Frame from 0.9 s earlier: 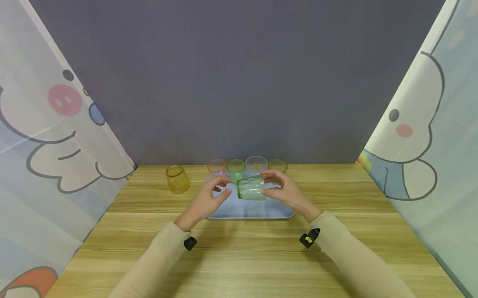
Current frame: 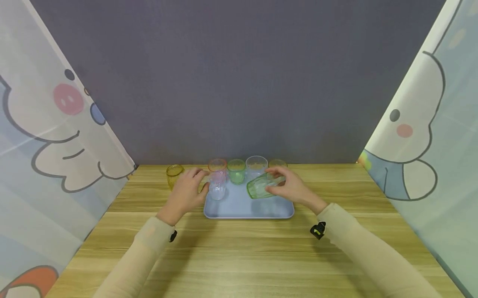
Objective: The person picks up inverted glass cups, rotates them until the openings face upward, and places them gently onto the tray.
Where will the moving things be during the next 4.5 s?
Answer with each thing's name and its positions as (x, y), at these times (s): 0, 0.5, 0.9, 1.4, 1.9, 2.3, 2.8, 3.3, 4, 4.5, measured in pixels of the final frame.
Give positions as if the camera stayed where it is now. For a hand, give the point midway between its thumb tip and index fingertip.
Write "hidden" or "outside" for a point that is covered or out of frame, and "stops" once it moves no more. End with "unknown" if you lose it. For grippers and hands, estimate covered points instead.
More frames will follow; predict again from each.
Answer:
green glass cup: (261, 186) (267, 186) (271, 184) (274, 183) (275, 182) (276, 182) (277, 185) stops
left hand: (206, 181) (192, 175) (185, 172) (180, 172) (178, 169) (177, 168) (176, 170) stops

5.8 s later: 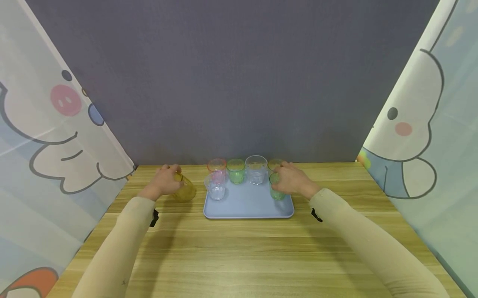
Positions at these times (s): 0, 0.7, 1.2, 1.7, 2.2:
yellow glass cup: (183, 186) (185, 183) (186, 180) (185, 174) (189, 170)
left hand: (177, 178) (175, 177) (175, 175) (172, 170) (177, 167)
right hand: (273, 181) (272, 179) (268, 180) (264, 179) (262, 178)

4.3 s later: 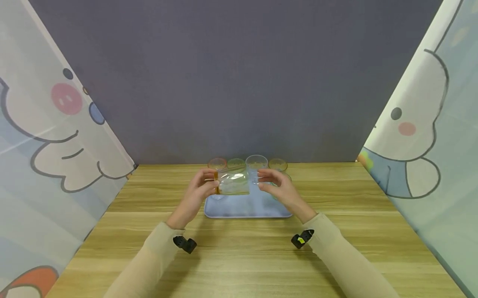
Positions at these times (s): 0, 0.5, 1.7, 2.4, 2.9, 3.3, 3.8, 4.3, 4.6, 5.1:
yellow glass cup: (232, 182) (243, 183) (252, 185) (257, 186) (259, 187) (260, 185) (261, 184) (259, 184) (258, 182) (255, 182)
left hand: (215, 178) (226, 179) (235, 182) (231, 203) (222, 216) (217, 221) (219, 223) stops
right hand: (258, 180) (259, 180) (262, 180) (261, 183) (259, 187) (258, 186) (257, 184) (254, 182) (252, 180) (248, 179)

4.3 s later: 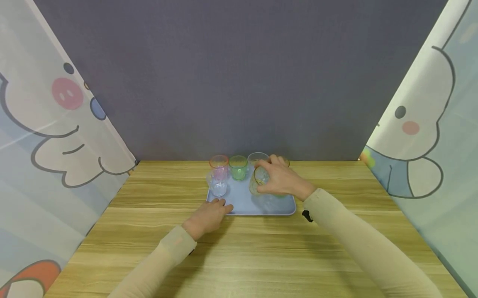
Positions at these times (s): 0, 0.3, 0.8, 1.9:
yellow glass cup: (261, 181) (260, 180) (257, 179) (252, 183)
right hand: (256, 180) (254, 178) (250, 176) (242, 178)

